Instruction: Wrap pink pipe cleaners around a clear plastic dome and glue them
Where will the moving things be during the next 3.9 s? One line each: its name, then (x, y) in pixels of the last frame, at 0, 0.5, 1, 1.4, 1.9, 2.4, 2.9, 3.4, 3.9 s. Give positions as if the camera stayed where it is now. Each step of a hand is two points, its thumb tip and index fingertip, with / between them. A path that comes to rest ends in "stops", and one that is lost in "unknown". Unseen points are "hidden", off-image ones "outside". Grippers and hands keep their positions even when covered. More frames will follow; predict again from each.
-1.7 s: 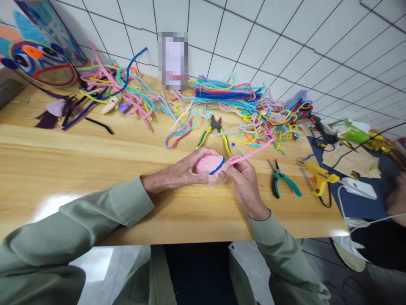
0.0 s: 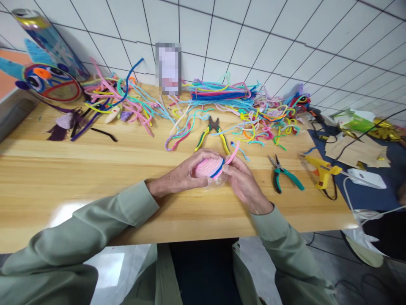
left hand: (213, 183)/(222, 161) (211, 193)/(227, 156) (214, 192)/(227, 160) (221, 181)/(225, 156) (220, 180)/(220, 161) (215, 184)/(223, 161) (220, 188)/(225, 158) stops

